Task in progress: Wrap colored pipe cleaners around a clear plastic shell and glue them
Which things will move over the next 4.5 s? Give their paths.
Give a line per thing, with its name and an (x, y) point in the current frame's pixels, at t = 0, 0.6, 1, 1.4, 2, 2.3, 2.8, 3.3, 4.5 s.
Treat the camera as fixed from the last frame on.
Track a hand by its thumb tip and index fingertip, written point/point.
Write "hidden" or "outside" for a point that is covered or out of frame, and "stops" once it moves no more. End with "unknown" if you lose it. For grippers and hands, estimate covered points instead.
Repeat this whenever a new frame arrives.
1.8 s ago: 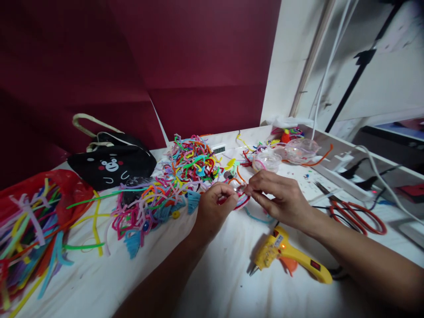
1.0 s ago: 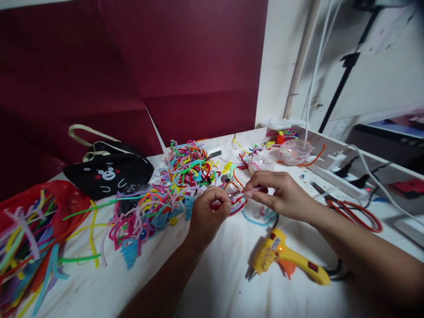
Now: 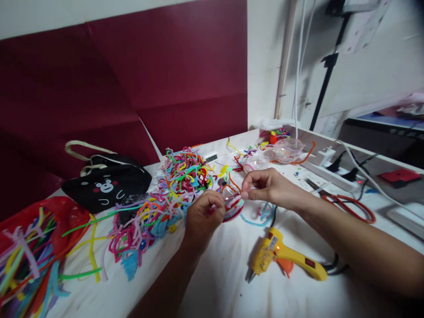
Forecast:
clear plastic shell wrapped with pipe cleaners: (231, 204) (232, 205) (233, 208) (234, 210) (235, 212) (234, 211) (233, 209) (231, 209) (234, 212)
left hand: (223, 208)/(221, 213) (224, 210)/(221, 214) (227, 212)/(222, 215) (230, 211)/(221, 215) (228, 214)/(218, 217) (229, 212)/(220, 215) (230, 212)/(226, 216) (230, 212)/(227, 215) (235, 212)/(227, 215)
right hand: (234, 205)/(245, 195) (238, 207)/(246, 194) (241, 207)/(243, 192) (241, 204)/(242, 202) (244, 207)/(244, 205) (242, 208)/(242, 205) (242, 202)/(230, 207) (238, 209)/(231, 211) (238, 212)/(232, 212)

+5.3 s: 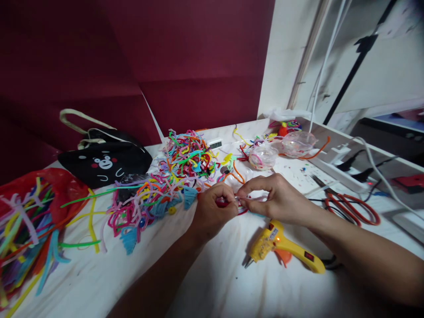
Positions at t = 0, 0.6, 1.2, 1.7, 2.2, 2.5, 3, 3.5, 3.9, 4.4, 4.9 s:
clear plastic shell wrapped with pipe cleaners: (238, 202) (241, 204) (240, 206) (238, 205) (241, 207) (241, 208) (241, 207) (241, 206) (236, 201) (230, 194) (234, 198)
left hand: (235, 205)/(231, 207) (243, 206)/(234, 209) (241, 207)/(232, 210) (238, 207)/(231, 211) (242, 203)/(232, 207) (242, 202)/(232, 206) (243, 200)/(233, 205) (242, 199)/(233, 203) (237, 194)/(229, 198) (228, 183)/(220, 190) (234, 189)/(223, 195)
right hand: (243, 204)/(237, 206) (245, 207)/(242, 205) (241, 210)/(241, 207) (243, 210)/(238, 205) (241, 217)/(240, 201) (241, 216)/(240, 201) (245, 207)/(237, 196) (246, 199)/(242, 192) (255, 183)/(254, 175) (279, 224)/(274, 224) (247, 190)/(250, 188)

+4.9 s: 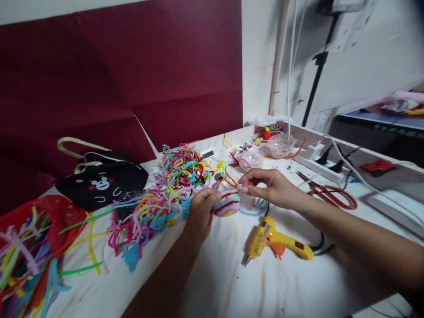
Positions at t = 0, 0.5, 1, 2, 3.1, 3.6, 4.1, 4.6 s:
clear plastic shell wrapped with pipe cleaners: (226, 201) (226, 201) (226, 202) (230, 198) (233, 200) (234, 185) (234, 186) (227, 182)
left hand: (225, 193)/(217, 200) (223, 193)/(212, 201) (223, 195)/(211, 204) (212, 183)/(217, 191) (236, 198)/(230, 205) (231, 182)/(229, 189) (229, 185)/(225, 192) (219, 177)/(213, 183)
right hand: (235, 192)/(240, 190) (230, 195)/(238, 193) (228, 196)/(239, 194) (236, 194)/(248, 194) (230, 200)/(235, 201) (240, 179)/(240, 178) (241, 179)/(242, 182) (264, 208)/(265, 212)

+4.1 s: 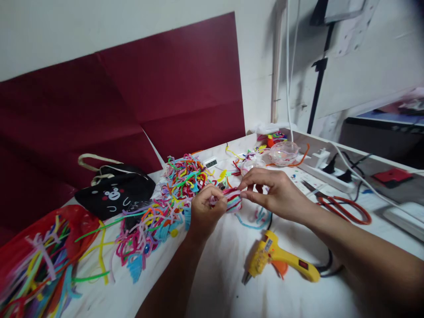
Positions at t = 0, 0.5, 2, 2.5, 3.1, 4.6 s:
clear plastic shell wrapped with pipe cleaners: (230, 200) (224, 196) (222, 194) (226, 194) (227, 191) (232, 194)
yellow hot glue gun: (273, 254) (273, 254) (282, 180) (289, 187) (291, 196) (295, 200)
left hand: (226, 198)/(222, 205) (216, 190)/(211, 196) (216, 185)/(210, 198) (224, 198)/(221, 210) (227, 200)/(227, 212) (228, 203)/(229, 214)
right hand: (237, 193)/(238, 196) (264, 221)/(264, 226) (275, 198)/(277, 200) (279, 205)/(287, 197) (283, 214)/(286, 206) (291, 217)/(289, 198)

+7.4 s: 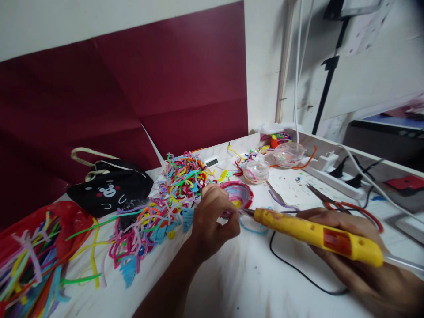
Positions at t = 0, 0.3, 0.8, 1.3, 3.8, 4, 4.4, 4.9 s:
clear plastic shell wrapped with pipe cleaners: (237, 196) (236, 197) (236, 196) (234, 196) (237, 197) (237, 196) (228, 195) (231, 198)
yellow hot glue gun: (309, 233) (309, 233) (312, 232) (313, 227) hidden hidden (290, 229) (288, 255)
left hand: (233, 207)/(235, 219) (232, 208)/(234, 220) (231, 207)/(233, 219) (230, 207)/(232, 219) (229, 206)/(230, 219) (229, 205)/(229, 217) (218, 193)/(215, 207) (222, 199)/(220, 211)
right hand: (307, 246)/(302, 231) (307, 247)/(299, 232) (314, 245)/(308, 223) (311, 237)/(301, 232) unknown

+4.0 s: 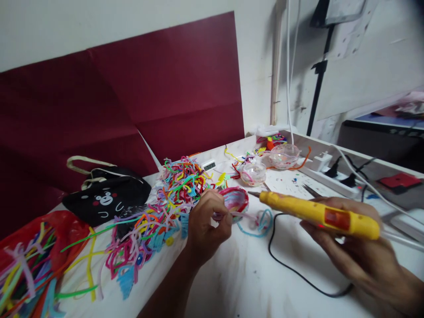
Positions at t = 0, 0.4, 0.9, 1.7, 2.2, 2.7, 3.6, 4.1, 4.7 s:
clear plastic shell wrapped with pipe cleaners: (233, 201) (225, 199) (227, 202) (230, 204) (230, 205) (236, 216) (238, 218) stops
yellow hot glue gun: hidden (288, 231) (286, 258) stops
left hand: (225, 209)/(226, 222) (215, 198)/(212, 212) (219, 204)/(217, 216) (223, 205)/(221, 220) (223, 207)/(220, 222) (229, 207)/(218, 222) (232, 208)/(218, 221) (231, 211)/(220, 221) (237, 210)/(230, 222)

